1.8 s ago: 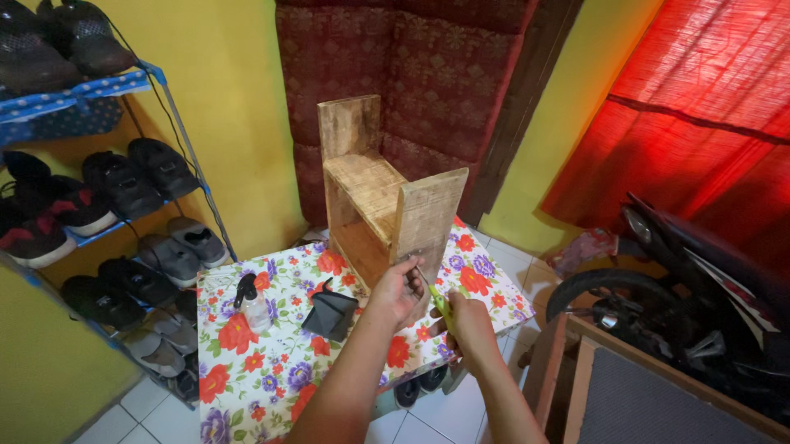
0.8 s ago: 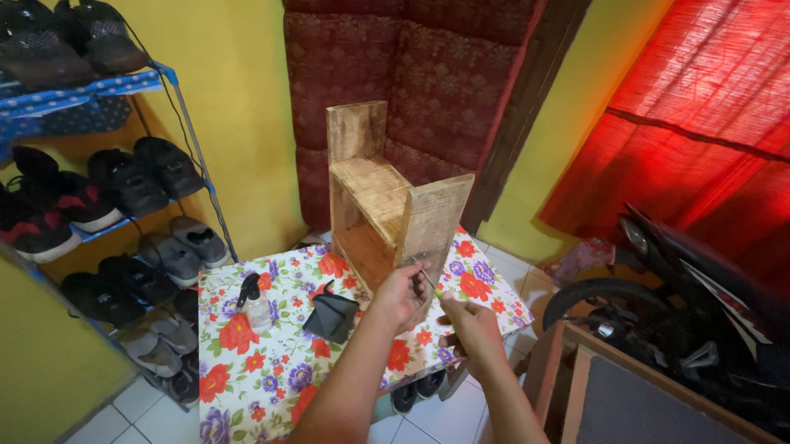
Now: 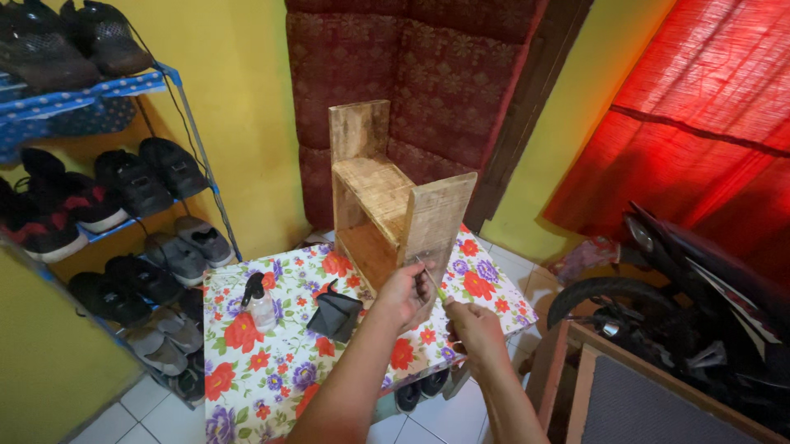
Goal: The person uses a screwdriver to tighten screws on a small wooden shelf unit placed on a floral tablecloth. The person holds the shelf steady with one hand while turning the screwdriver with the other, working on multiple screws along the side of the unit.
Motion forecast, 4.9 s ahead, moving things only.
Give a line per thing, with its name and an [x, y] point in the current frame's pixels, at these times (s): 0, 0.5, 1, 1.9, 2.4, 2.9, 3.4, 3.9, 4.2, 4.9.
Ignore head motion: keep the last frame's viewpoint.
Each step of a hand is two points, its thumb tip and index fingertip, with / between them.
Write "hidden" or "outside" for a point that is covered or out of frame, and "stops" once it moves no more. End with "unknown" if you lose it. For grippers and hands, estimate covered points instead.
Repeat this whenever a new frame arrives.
green-handled screwdriver: [446, 300] [445, 300] [444, 308] [448, 301] [449, 299] [449, 295] [449, 292] [449, 291] [447, 291] [422, 302]
left hand: [421, 265]/[431, 267] [421, 263]/[430, 267] [423, 258]/[422, 266] [418, 262]/[422, 269] [423, 264]/[425, 267] [421, 263]/[420, 265] [421, 261]/[421, 264] [424, 262]/[424, 269] [420, 264]/[425, 265] [405, 288]/[406, 290]
right hand: [448, 302]/[448, 318] [447, 301]/[448, 318] [452, 304]/[442, 321] [448, 308]/[456, 318] [447, 304]/[453, 315] [450, 299]/[455, 312] [448, 297]/[452, 310] [449, 295]/[453, 308] [447, 296]/[450, 308] [429, 311]/[425, 318]

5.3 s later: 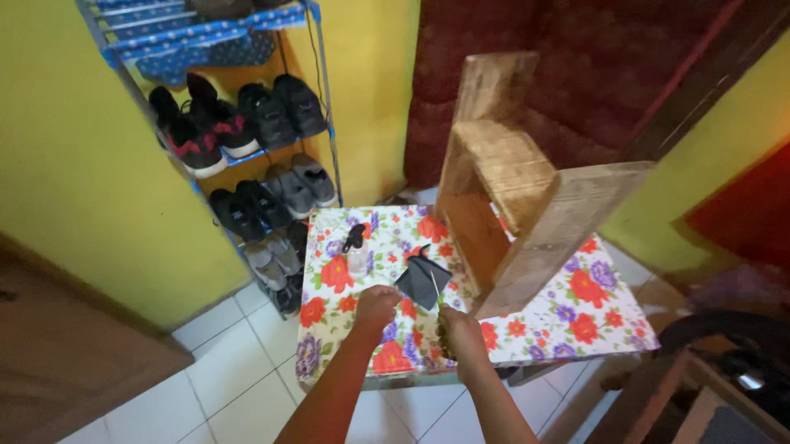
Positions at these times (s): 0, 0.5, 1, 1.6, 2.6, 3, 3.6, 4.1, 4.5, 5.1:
green-handled screwdriver: [442, 307] [420, 313] [426, 315] [504, 311] [566, 295] [569, 287] [572, 285] [572, 286] [571, 287] [589, 285]
small wooden shelf unit: [512, 191] [512, 191] [512, 191] [512, 191] [523, 180] stops
left hand: [397, 302]/[399, 299] [377, 310]/[371, 309] [374, 301]/[368, 306] [485, 263]/[477, 251] [528, 252]/[515, 235] [540, 250]/[528, 235] [541, 244]/[534, 221] [542, 244]/[534, 228] stops
right hand: [445, 308]/[440, 323] [414, 321]/[416, 330] [422, 325]/[420, 324] [499, 325]/[507, 320] [568, 306]/[561, 313] [571, 299]/[559, 307] [574, 298]/[561, 304] [574, 297]/[560, 310] [575, 298]/[556, 302] [599, 276]/[572, 282]

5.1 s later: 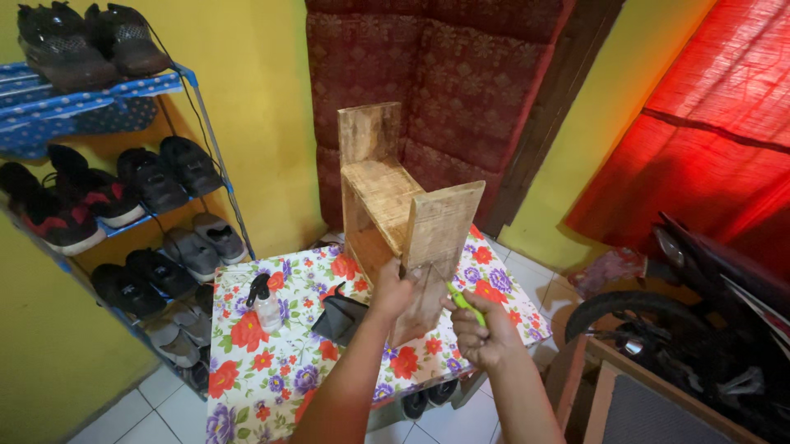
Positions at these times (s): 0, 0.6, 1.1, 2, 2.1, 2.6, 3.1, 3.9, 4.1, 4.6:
right hand: [466, 291]/[446, 299] [447, 303]/[461, 317] [466, 296]/[451, 308] [461, 303]/[462, 307] [465, 300]/[461, 305] [459, 306]/[463, 305] [461, 306]/[464, 303] [457, 313]/[458, 311] [476, 297]/[453, 303] [483, 304]/[462, 307]

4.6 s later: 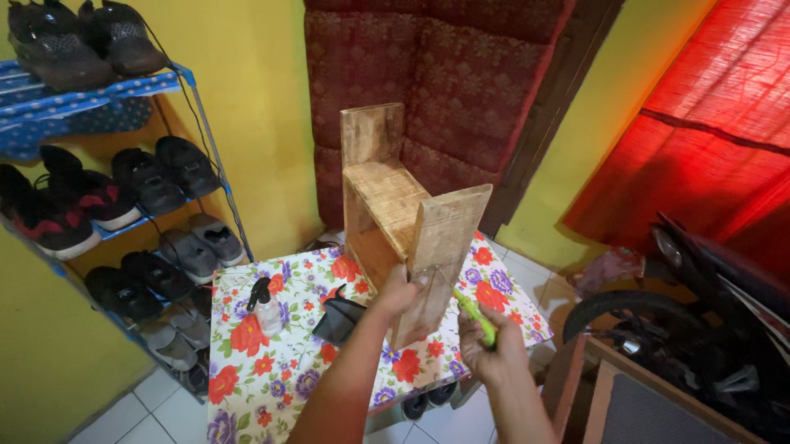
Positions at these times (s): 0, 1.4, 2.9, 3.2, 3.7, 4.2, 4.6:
right hand: [485, 306]/[463, 309] [456, 307]/[460, 313] [464, 302]/[461, 308] [477, 298]/[460, 306] [475, 302]/[461, 308] [466, 306]/[457, 310] [467, 305]/[455, 311]

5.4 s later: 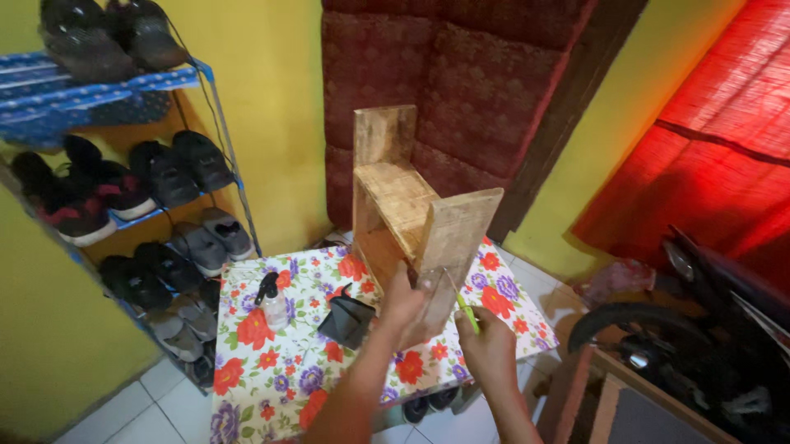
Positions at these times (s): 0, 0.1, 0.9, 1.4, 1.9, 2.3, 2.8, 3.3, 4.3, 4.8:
green-handled screwdriver: [464, 306] [464, 304] [470, 297] [468, 296] [471, 303] [470, 302] [471, 300] [470, 300] [476, 301] [482, 302]
left hand: [423, 281]/[413, 260] [418, 288]/[404, 277] [467, 301]/[479, 311] [470, 297]/[476, 311] [469, 300]/[479, 312] [467, 303]/[479, 310] [468, 302]/[479, 313] [467, 301]/[478, 313] [471, 299]/[482, 306] [482, 296]/[485, 313]
right hand: [460, 310]/[468, 307] [477, 307]/[472, 316] [490, 309]/[477, 331] [476, 315]/[479, 326] [494, 311]/[471, 329] [477, 321]/[476, 317] [479, 319]/[477, 322] [477, 322]/[485, 313] [485, 316]/[480, 336] [486, 319]/[492, 316]

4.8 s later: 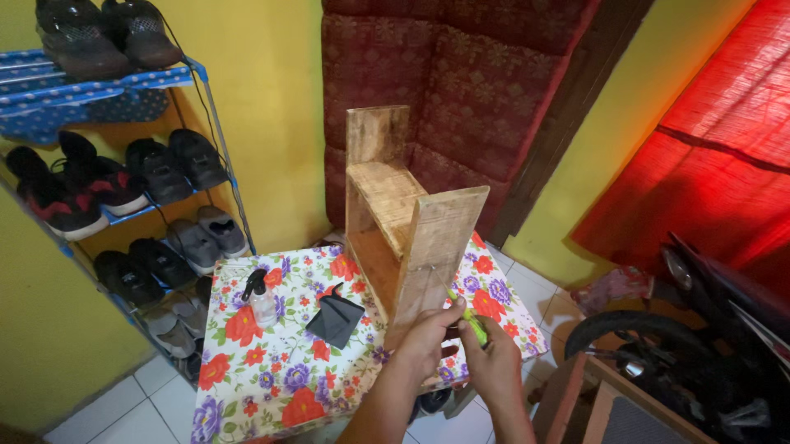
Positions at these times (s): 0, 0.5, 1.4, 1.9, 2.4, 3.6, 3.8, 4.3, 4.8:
left hand: [462, 301]/[465, 318] [456, 301]/[456, 314] [454, 304]/[459, 314] [458, 302]/[463, 314] [449, 301]/[456, 303] [431, 273]/[414, 261] [431, 274]/[418, 262] [429, 277]/[423, 267] [425, 279]/[423, 267]
right hand: [464, 324]/[471, 321] [472, 310]/[454, 326] [471, 313]/[461, 330] [483, 314]/[463, 327] [460, 324]/[462, 303] [468, 318]/[463, 320] [468, 321]/[460, 325] [475, 306]/[454, 312] [474, 303]/[457, 313]

